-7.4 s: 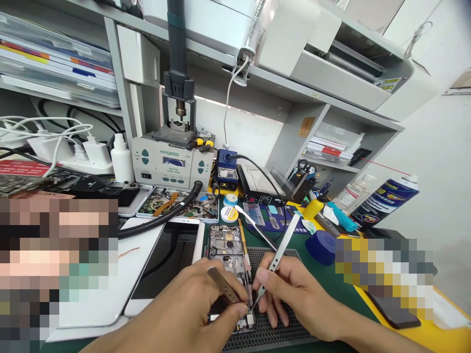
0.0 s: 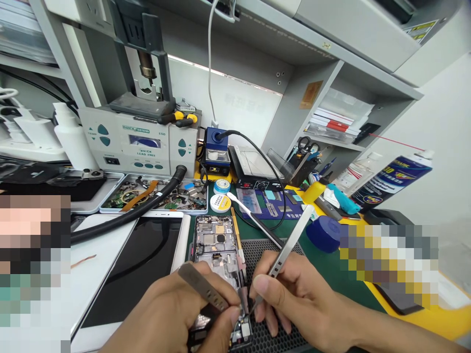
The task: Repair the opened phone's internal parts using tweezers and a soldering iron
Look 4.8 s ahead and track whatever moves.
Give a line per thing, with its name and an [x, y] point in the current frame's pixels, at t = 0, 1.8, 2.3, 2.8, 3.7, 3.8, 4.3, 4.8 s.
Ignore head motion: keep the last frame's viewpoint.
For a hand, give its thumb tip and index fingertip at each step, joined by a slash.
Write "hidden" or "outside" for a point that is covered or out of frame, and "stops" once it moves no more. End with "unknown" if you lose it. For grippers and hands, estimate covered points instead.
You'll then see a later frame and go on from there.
metal tweezers: [212, 295] hidden hidden hidden [218, 297] [218, 297] [222, 290] [221, 287]
metal tweezers with curved tips: [280, 261] [320, 310] [319, 309] [307, 310] [313, 312] [314, 312] [269, 292] [285, 293]
right hand: [254, 275]/[259, 300] [267, 332]/[260, 336] [258, 332]/[259, 335] [260, 333]/[259, 337] [258, 329]/[261, 337] [257, 329]/[261, 335] [237, 316]/[248, 348] [245, 321]/[252, 349]

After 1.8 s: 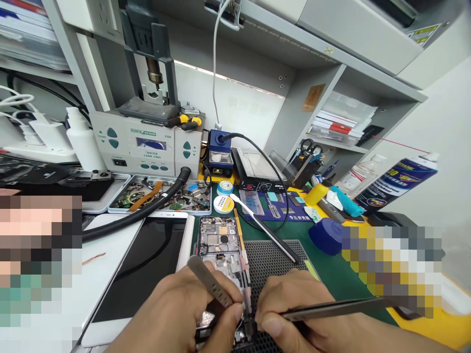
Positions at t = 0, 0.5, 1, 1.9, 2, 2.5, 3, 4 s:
metal tweezers: hidden hidden hidden [221, 296] [222, 296] [226, 289] [225, 287] [226, 292]
metal tweezers with curved tips: [322, 311] [321, 310] [309, 310] [316, 313] [317, 312] [272, 292] [288, 293] [301, 297]
right hand: [271, 331]/[264, 335] [261, 331]/[262, 335] [263, 332]/[262, 337] [261, 328]/[264, 337] [260, 329]/[264, 335] [241, 314]/[252, 346] [249, 320]/[256, 348] [253, 320]/[256, 337]

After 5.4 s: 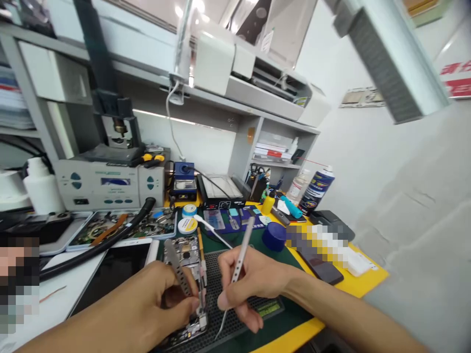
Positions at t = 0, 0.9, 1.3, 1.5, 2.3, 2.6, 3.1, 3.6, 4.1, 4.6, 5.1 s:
metal tweezers with curved tips: [236, 275] [240, 280] [229, 272] [229, 273] [232, 286] [233, 286] [242, 278] [236, 282] stops
left hand: [202, 306]/[189, 332] [193, 296]/[192, 328] [192, 301]/[185, 325] [203, 293]/[195, 306] [190, 295]/[179, 324] [190, 295]/[177, 324] [188, 300]/[189, 321] [189, 298]/[188, 319] [190, 301]/[189, 321] [189, 297]/[188, 317] [188, 298]/[182, 327]
right hand: [219, 316]/[224, 291] [189, 314]/[214, 293] [193, 306]/[211, 289] [205, 301]/[212, 306] [195, 323]/[209, 318] [195, 325]/[212, 316] [198, 315]/[209, 317] [198, 306]/[211, 316] [197, 314]/[210, 316] [199, 309]/[214, 318] [200, 310]/[214, 318]

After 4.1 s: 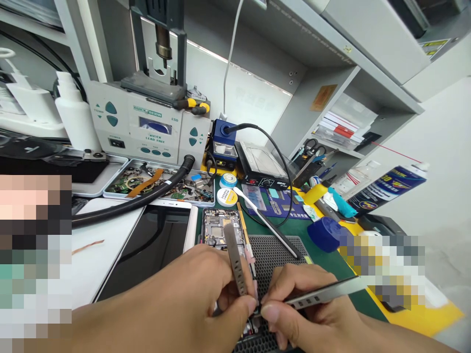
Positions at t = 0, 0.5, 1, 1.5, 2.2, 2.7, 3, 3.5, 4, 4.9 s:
metal tweezers with curved tips: [316, 296] [315, 302] [317, 299] [317, 300] [318, 302] [318, 303] [318, 304] [325, 302] [323, 303] [323, 306]
left hand: [244, 295]/[243, 319] [244, 291]/[243, 315] [244, 293]/[239, 328] [249, 296]/[242, 324] [249, 297]/[242, 321] [246, 292]/[241, 323] [245, 294]/[238, 326] [243, 294]/[236, 324] [247, 294]/[240, 323] [247, 294]/[237, 331]
right hand: [259, 320]/[271, 323] [264, 317]/[278, 330] [263, 316]/[279, 330] [265, 316]/[281, 331] [265, 318]/[280, 330] [265, 321]/[277, 330] stops

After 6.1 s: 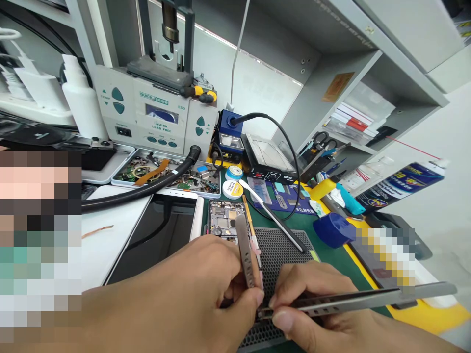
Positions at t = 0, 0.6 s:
metal tweezers with curved tips: [346, 302] [354, 310]
left hand: [253, 284]/[240, 315] [262, 290]/[255, 309]
right hand: [270, 318]/[278, 318] [274, 329]/[276, 319]

